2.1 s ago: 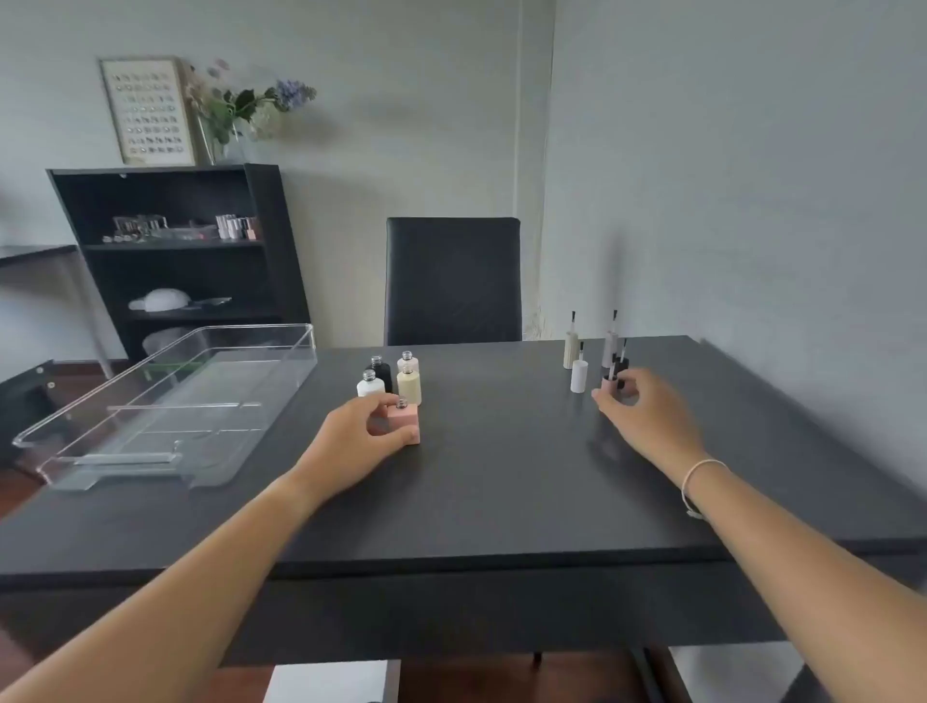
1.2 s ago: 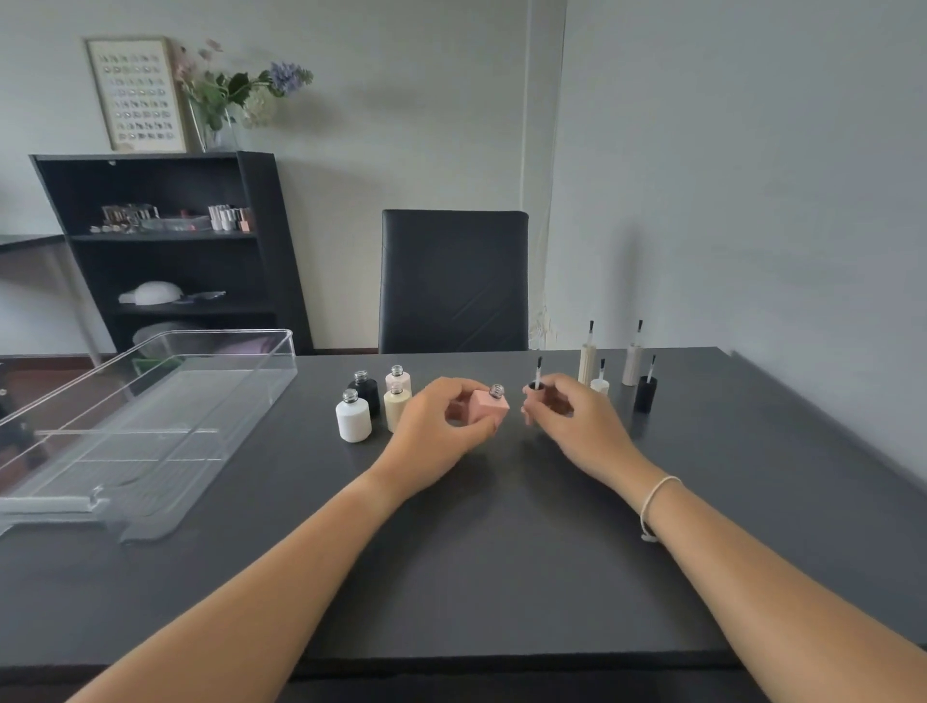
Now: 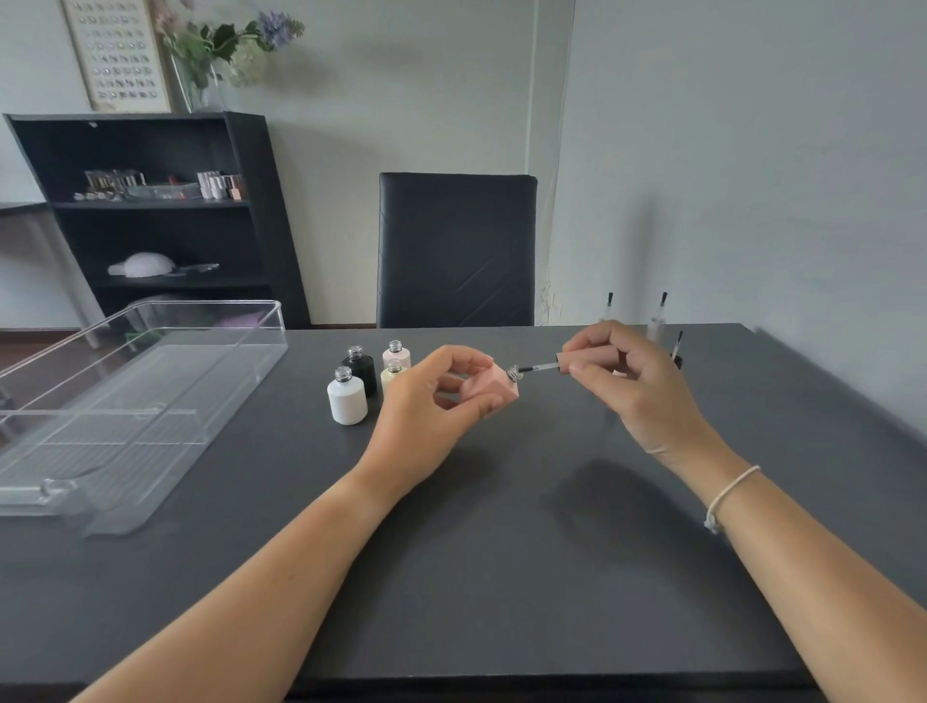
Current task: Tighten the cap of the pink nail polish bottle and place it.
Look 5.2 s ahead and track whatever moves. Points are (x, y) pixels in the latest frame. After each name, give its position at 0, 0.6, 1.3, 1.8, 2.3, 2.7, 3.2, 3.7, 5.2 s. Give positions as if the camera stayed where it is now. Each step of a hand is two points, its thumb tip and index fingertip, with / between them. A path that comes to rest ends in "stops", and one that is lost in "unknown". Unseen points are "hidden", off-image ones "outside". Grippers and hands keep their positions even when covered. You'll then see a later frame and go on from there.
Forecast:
pink brush cap: (585, 359) (566, 373) (548, 387) (547, 386) (545, 389) (543, 388) stops
left hand: (501, 397)/(496, 364) (505, 406)/(504, 375) stops
right hand: (570, 360)/(562, 363) (555, 376)/(542, 371) (542, 389)/(542, 383) (539, 386)/(529, 382) (535, 375)/(537, 404) (543, 374)/(556, 397) (545, 371)/(555, 396) (544, 375)/(553, 396) (548, 381)/(548, 382)

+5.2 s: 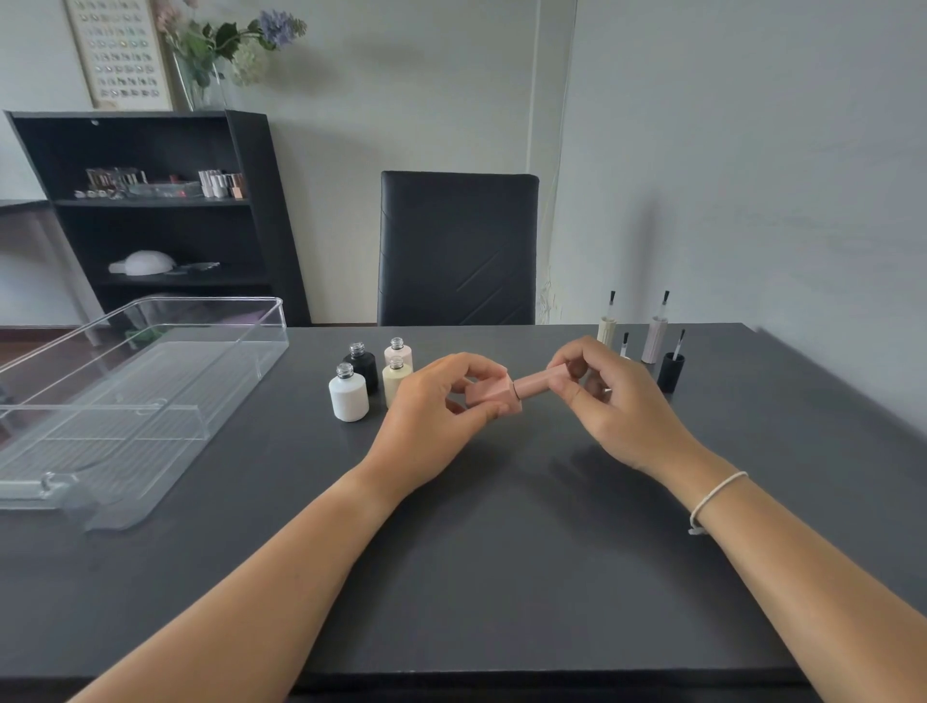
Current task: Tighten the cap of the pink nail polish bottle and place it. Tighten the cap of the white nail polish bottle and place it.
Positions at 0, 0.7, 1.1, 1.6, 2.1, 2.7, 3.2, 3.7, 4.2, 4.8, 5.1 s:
pink square nail polish bottle: (492, 394) (535, 391) (513, 344) (503, 346) stops
pink brush cap: (540, 381) (549, 356) (517, 313) (505, 316) stops
white nail polish bottle: (348, 396) (348, 396) (348, 396) (348, 396) (348, 396) (348, 396) (347, 390) (395, 379) (435, 400) (441, 406) (447, 413)
white brush cap: (618, 366) (618, 366) (618, 366) (618, 366) (618, 366) (618, 366) (597, 383) (542, 390) (532, 389) (528, 396) (509, 407)
left hand: (509, 404)/(509, 376) (512, 416)/(504, 382) (509, 426)/(502, 409) (514, 423)/(507, 407) (502, 410)/(505, 404) (349, 369)/(322, 342) (365, 392)/(343, 369) (417, 388)/(411, 348) (452, 415)/(450, 379) (457, 422)/(464, 385) (462, 429)/(473, 389)
right hand: (550, 377)/(550, 377) (547, 330)/(548, 343) (517, 285)/(514, 300) (499, 290)/(502, 294) (554, 335)/(560, 329) (600, 366)/(629, 360) (592, 370)/(599, 375) (532, 382)/(539, 375) (520, 388)/(504, 372) (519, 396)/(499, 375) (508, 406)/(483, 379)

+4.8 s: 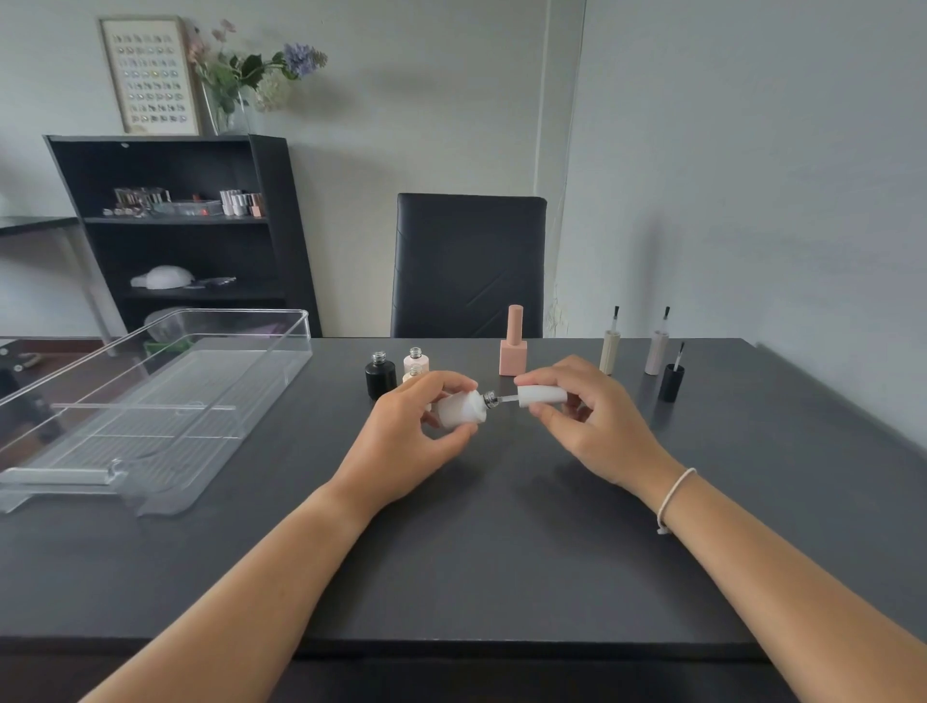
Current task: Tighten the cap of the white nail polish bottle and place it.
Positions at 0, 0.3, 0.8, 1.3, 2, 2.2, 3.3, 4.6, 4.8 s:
white brush cap: (542, 396) (525, 405) (520, 407) (522, 410) (520, 407) (517, 408) (515, 406) (515, 412) (517, 404)
left hand: (473, 425)/(480, 391) (478, 432)/(488, 395) (480, 436)/(495, 400) (483, 437)/(495, 401) (481, 434)/(494, 400) (481, 435)/(492, 399) (480, 435)/(493, 399) (483, 438)/(496, 402) (485, 436)/(490, 392)
right hand: (531, 402)/(513, 382) (520, 412)/(498, 387) (517, 406)/(516, 401) (514, 418)/(509, 402) (523, 416)/(519, 398) (521, 399)/(525, 413) (521, 412)/(521, 402) (521, 398)/(528, 417) (524, 391)/(531, 406)

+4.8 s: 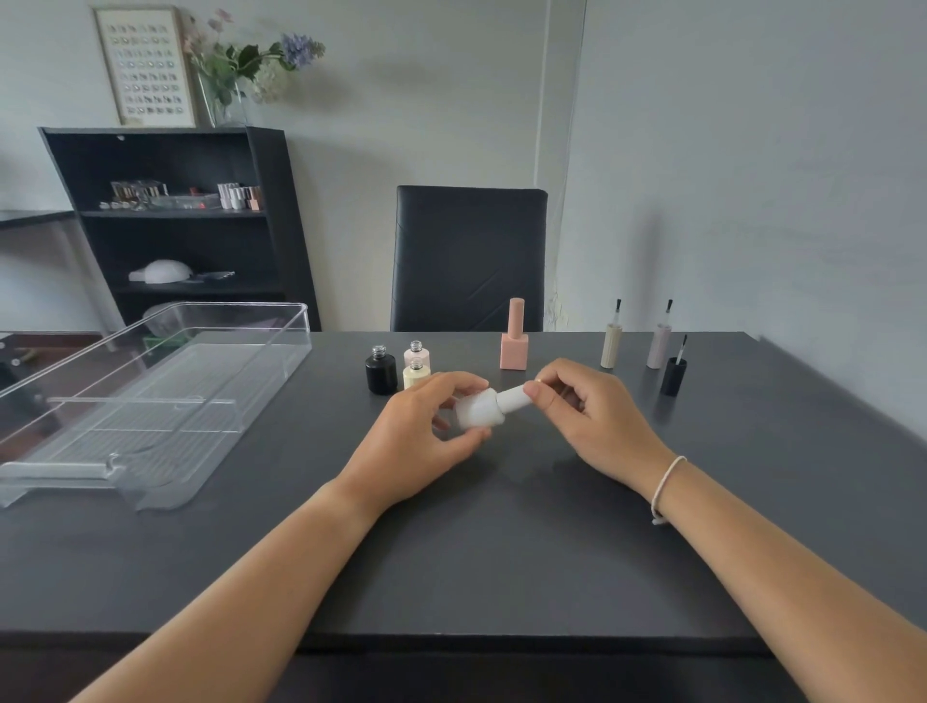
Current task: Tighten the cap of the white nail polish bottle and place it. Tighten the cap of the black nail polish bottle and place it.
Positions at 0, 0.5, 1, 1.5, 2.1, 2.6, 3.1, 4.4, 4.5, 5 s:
white nail polish bottle: (478, 410) (509, 363) (478, 347) stops
white brush cap: (519, 397) (519, 329) (478, 318) stops
black nail polish bottle: (381, 373) (381, 373) (381, 373) (381, 373) (381, 373) (382, 366) (368, 347) (457, 373) (464, 381) (471, 394)
black brush cap: (674, 377) (674, 377) (674, 377) (674, 377) (674, 377) (674, 377) (674, 377) (577, 356) (576, 358) (564, 370)
left hand: (486, 429)/(492, 385) (483, 436)/(481, 425) (482, 430)/(483, 421) (480, 426)/(482, 421) (382, 347)/(371, 327) (395, 372)/(380, 342) (391, 350)/(373, 323) (474, 387)/(472, 345) (479, 396)/(482, 352) (486, 408)/(493, 363)
right hand: (526, 384)/(532, 399) (518, 306)/(522, 318) (480, 293)/(473, 297) (480, 291)/(477, 291) (524, 370)/(520, 360) (537, 368)/(534, 364) (687, 333)/(714, 327) (572, 346)/(542, 334) (569, 347)/(542, 335) (553, 355)/(550, 362)

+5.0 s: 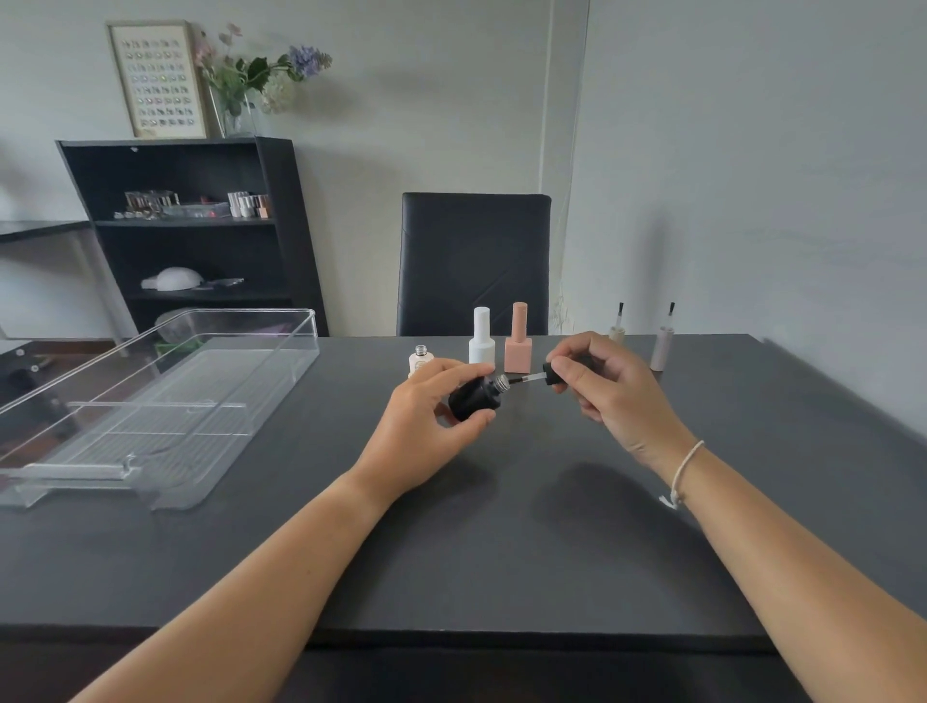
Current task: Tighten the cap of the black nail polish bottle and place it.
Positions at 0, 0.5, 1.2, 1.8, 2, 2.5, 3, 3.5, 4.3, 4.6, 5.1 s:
black brush cap: (563, 373) (563, 372) (536, 391) (534, 391) (534, 393) (533, 400) (527, 396) stops
left hand: (488, 411)/(495, 366) (490, 413)/(495, 367) (499, 424)/(512, 380) (497, 425)/(510, 381) (496, 426)/(508, 380) (497, 426)/(511, 381) (494, 424)/(506, 379) stops
right hand: (554, 358)/(551, 365) (553, 361)/(547, 365) (517, 391)/(512, 387) (519, 400)/(517, 391) (516, 394)/(519, 396) (521, 381)/(531, 421) (529, 379)/(529, 392) (531, 397)/(526, 381) (524, 377)/(534, 402) (529, 387)/(531, 384) (530, 385)/(534, 392)

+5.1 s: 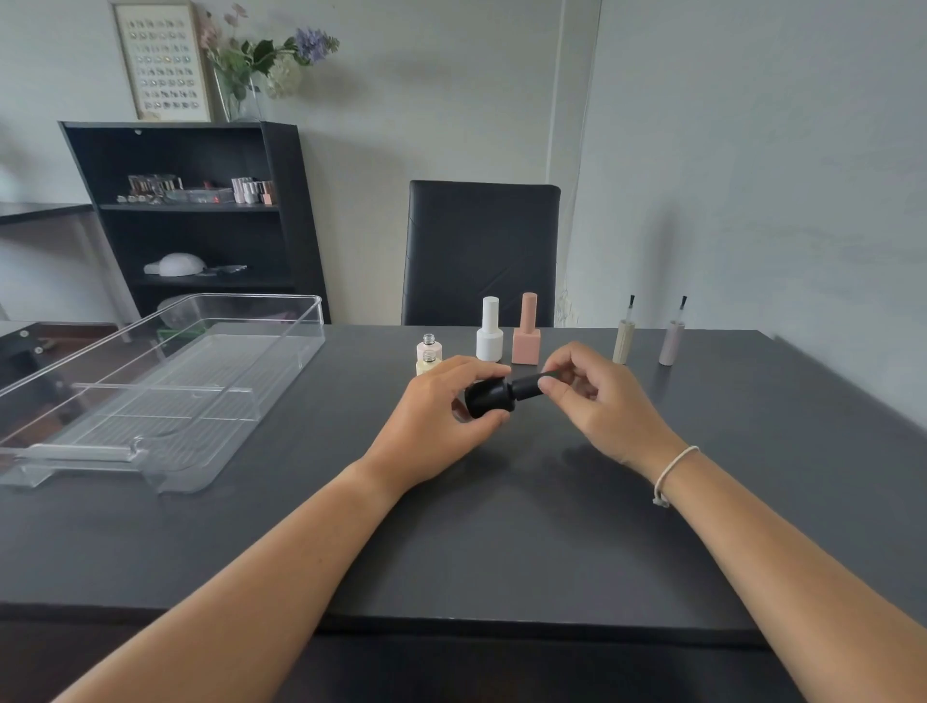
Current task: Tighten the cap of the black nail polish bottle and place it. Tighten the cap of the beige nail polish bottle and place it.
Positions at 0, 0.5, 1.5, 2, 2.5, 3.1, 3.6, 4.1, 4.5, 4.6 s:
black nail polish bottle: (490, 397) (491, 399) (499, 401) (510, 327) (463, 329) (461, 345) stops
black brush cap: (536, 386) (536, 389) (536, 381) (523, 295) (463, 300) (460, 316) stops
left hand: (504, 411)/(513, 369) (507, 414)/(515, 370) (510, 413)/(512, 364) (513, 433)/(508, 412) (513, 433)/(509, 414) (511, 430)/(509, 414) (483, 394)/(484, 396) (450, 374)/(414, 342) (445, 378)/(425, 354) (439, 378)/(425, 356)
right hand: (540, 376)/(544, 384) (539, 367)/(552, 403) (539, 369)/(542, 376) (521, 268)/(520, 276) (458, 283)/(453, 279) (457, 296)/(451, 290) (557, 328)/(553, 322) (619, 333)/(645, 319) (619, 334)/(630, 331) (620, 332)/(620, 340)

